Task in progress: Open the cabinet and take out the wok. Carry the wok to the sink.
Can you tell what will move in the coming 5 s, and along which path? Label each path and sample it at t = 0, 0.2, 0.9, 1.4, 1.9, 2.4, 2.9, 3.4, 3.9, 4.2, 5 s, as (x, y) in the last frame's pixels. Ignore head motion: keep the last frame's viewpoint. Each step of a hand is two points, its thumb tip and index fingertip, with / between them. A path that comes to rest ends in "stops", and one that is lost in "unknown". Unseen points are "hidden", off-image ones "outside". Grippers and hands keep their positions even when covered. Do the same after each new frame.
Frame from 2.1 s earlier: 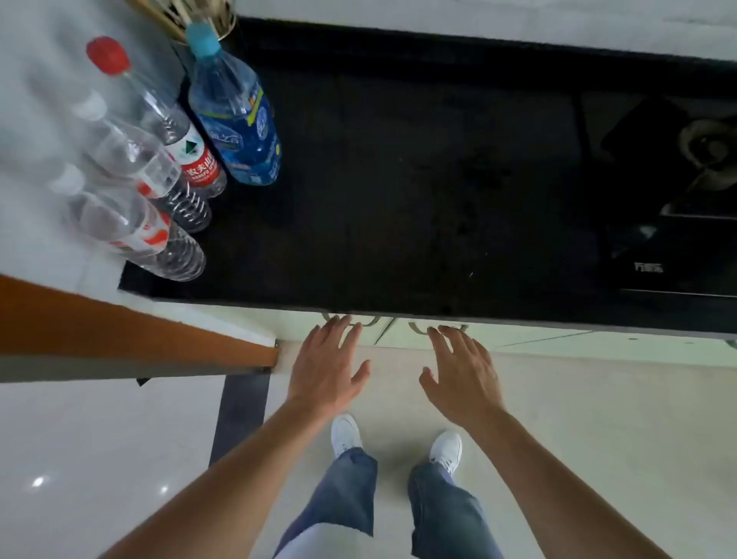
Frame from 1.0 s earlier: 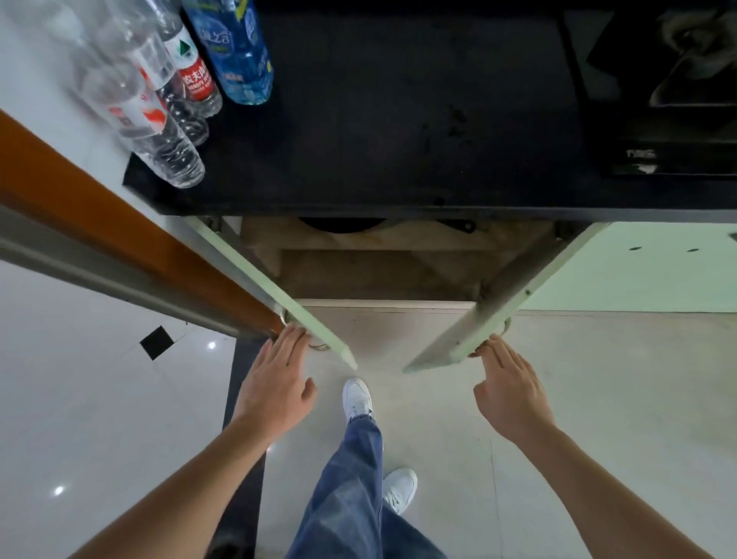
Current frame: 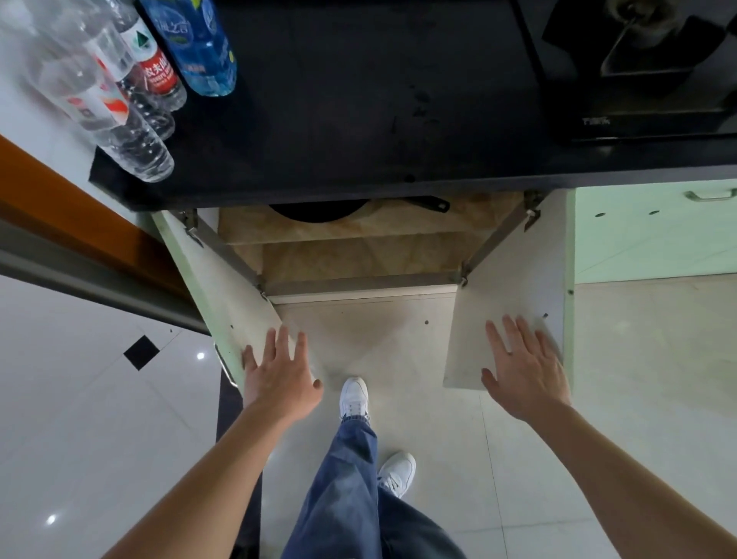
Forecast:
pale green cabinet door: (225, 295) (220, 315) (199, 323) stops
pale green cabinet door: (516, 294) (530, 296) (546, 278) stops
dark wok with black handle: (320, 210) (320, 210) (320, 210) (320, 210) (334, 209) (361, 216) (362, 217) (369, 227) (367, 284) (378, 327) (645, 209)
left hand: (320, 374)/(301, 324) (287, 385)/(262, 341) (357, 298)/(354, 268) (404, 239)/(411, 198) (406, 249)/(407, 217) (406, 249)/(406, 250) (398, 248)/(403, 248) (402, 279)/(404, 278) (403, 374)/(410, 373) (410, 452)/(416, 446) (590, 436)/(604, 429)
right hand: (483, 373)/(494, 325) (501, 375)/(511, 334) (458, 288)/(473, 259) (427, 217)/(441, 192) (417, 235)/(424, 226) (408, 291)/(416, 288) (390, 261)/(391, 277) (389, 290)/(391, 314) (384, 395)/(387, 430) (387, 482)/(385, 525) (538, 458)/(508, 499)

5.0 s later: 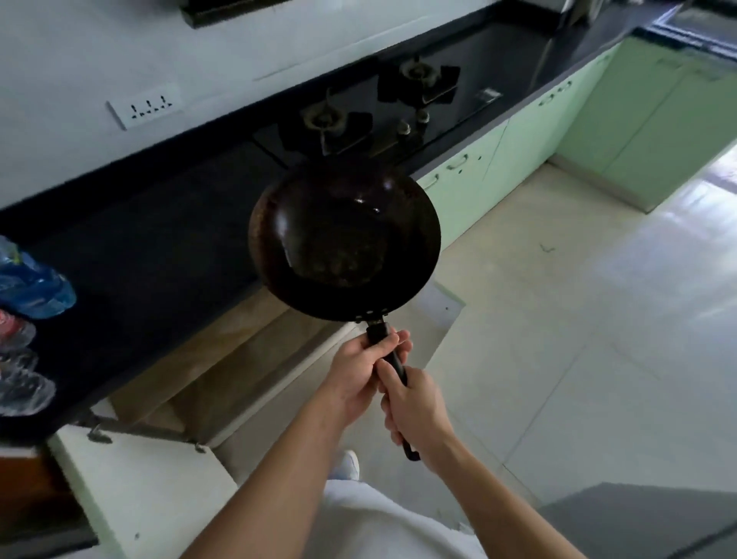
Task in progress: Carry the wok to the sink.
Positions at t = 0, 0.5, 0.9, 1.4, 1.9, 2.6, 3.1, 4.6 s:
dark wok with black handle: (344, 240) (433, 191) (523, 176) (636, 149) (676, 127) (691, 56) (727, 45) outside
left hand: (397, 343)/(402, 336) (448, 304)/(453, 302) (526, 280)/(528, 280) (633, 246)/(632, 247) (666, 210)/(661, 217) (676, 127)/(673, 136) (715, 109)/(714, 111) (731, 34)/(728, 42)
right hand: (381, 369)/(382, 398) (429, 316)/(422, 345) (507, 289)/(498, 318) (618, 253)/(612, 277) (653, 216)/(651, 233) (666, 130)/(665, 140) (704, 112)/(704, 121) (723, 35)/(716, 46)

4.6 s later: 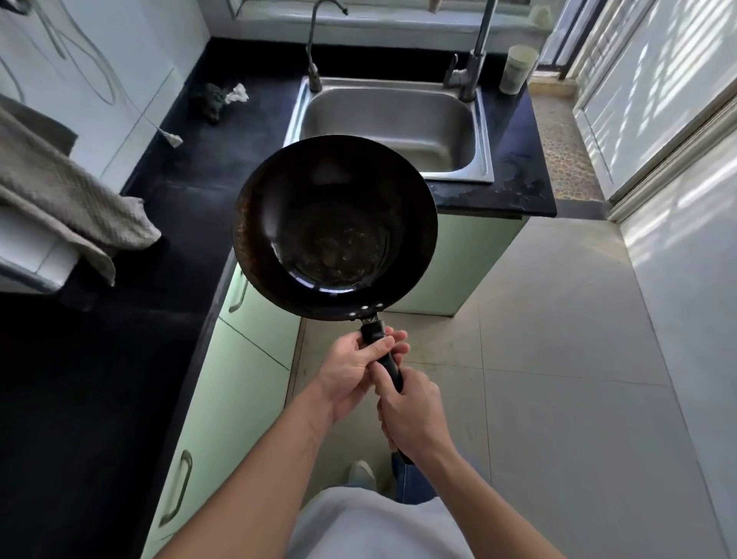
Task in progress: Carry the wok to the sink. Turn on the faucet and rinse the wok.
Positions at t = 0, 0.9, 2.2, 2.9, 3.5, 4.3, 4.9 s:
dark wok with black handle: (335, 228) (369, 102) (380, 107) (384, 96) (392, 100) stops
left hand: (390, 342)/(395, 335) (414, 170)/(416, 175) (386, 171)/(392, 184) (385, 162)/(387, 167) (382, 159)/(389, 169) stops
right hand: (375, 367)/(378, 398) (406, 183)/(412, 205) (374, 181)/(367, 190) (372, 161)/(371, 187) (450, 79)/(458, 65) (447, 82)/(451, 61) (444, 82)/(450, 63)

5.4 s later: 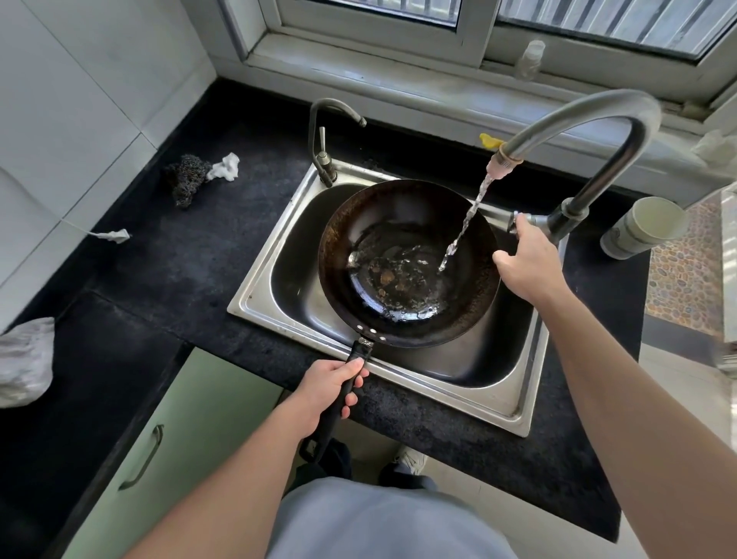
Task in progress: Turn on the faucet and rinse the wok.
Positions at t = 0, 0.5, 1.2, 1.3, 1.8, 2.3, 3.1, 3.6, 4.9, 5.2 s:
dark wok with black handle: (409, 263) (409, 264) (398, 260) (397, 260) (390, 263) (392, 256) (391, 270) (367, 245) (380, 264) (380, 255)
left hand: (364, 362)/(370, 377) (364, 363)/(370, 378) (365, 373)/(371, 384) (364, 374)/(370, 385) (362, 376)/(369, 386) (371, 370)/(380, 384) (394, 390)/(393, 399) (384, 363)/(385, 376) (395, 378)/(394, 390) (401, 369)/(402, 381)
right hand: (499, 256)/(521, 216) (497, 258)/(519, 218) (364, 391)/(377, 396) (342, 396)/(355, 406) (326, 385)/(316, 399) (343, 385)/(324, 410) (364, 406)/(354, 431) (359, 382)/(354, 401) (367, 395)/(373, 398) (378, 385)/(377, 400)

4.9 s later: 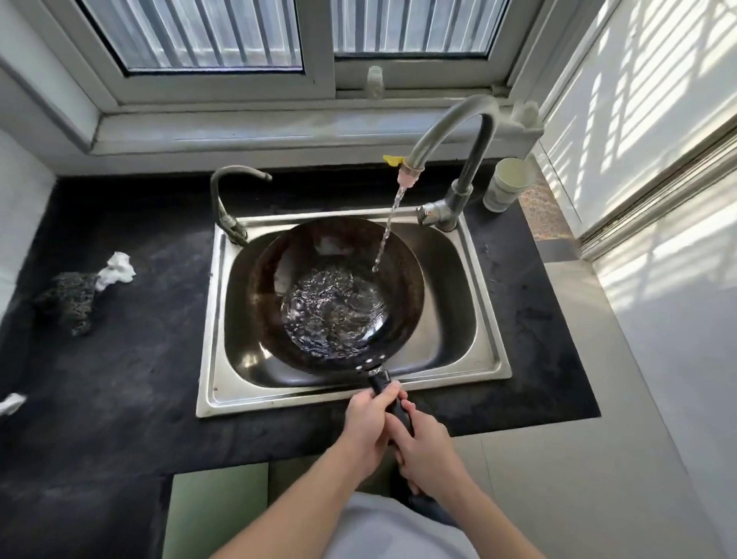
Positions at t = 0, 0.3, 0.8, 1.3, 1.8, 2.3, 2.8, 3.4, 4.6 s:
dark wok with black handle: (337, 295) (335, 287) (346, 298) (319, 297) (354, 316) (382, 303) (365, 301) (343, 300) (322, 307)
left hand: (398, 388)/(403, 398) (400, 377)/(408, 386) (410, 391)/(414, 397) (397, 372)/(405, 384) (421, 386)/(434, 398) (440, 379)/(455, 389) (441, 393)/(449, 396) (411, 402)/(416, 407) (402, 394)/(410, 398)
right hand: (385, 416)/(388, 416) (391, 402)/(394, 415) (397, 416)/(403, 420) (390, 400)/(392, 406) (419, 412)/(430, 435) (438, 403)/(446, 425) (430, 417)/(431, 412) (400, 429)/(408, 455) (393, 424)/(409, 446)

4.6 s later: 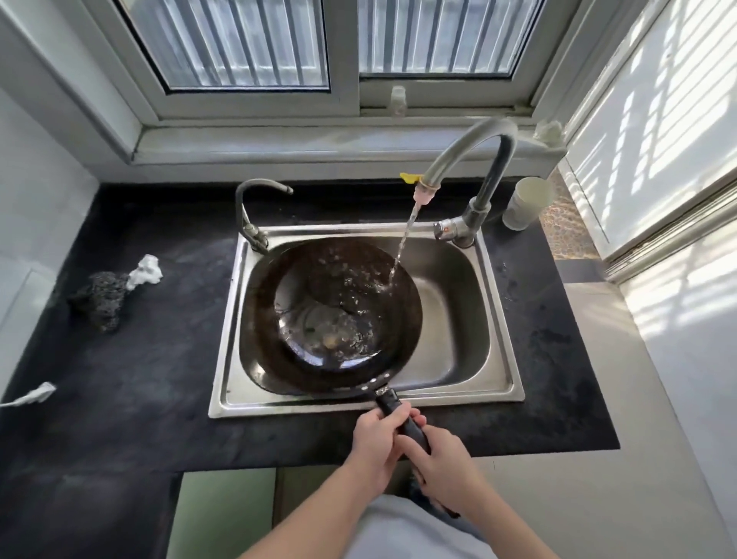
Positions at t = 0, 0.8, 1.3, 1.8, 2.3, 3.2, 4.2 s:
dark wok with black handle: (334, 317) (320, 312) (304, 306) (292, 311) (291, 310) (327, 304) (393, 288)
left hand: (409, 410)/(416, 415) (391, 415)/(388, 407) (380, 410)/(376, 404) (369, 424)/(360, 417) (370, 426)/(359, 424) (386, 411)/(389, 404) (449, 396)/(443, 391)
right hand: (398, 440)/(413, 464) (373, 458)/(384, 463) (368, 434)/(379, 427) (353, 452)/(354, 453) (351, 454)/(357, 474) (366, 474)/(374, 458) (439, 419)/(438, 395)

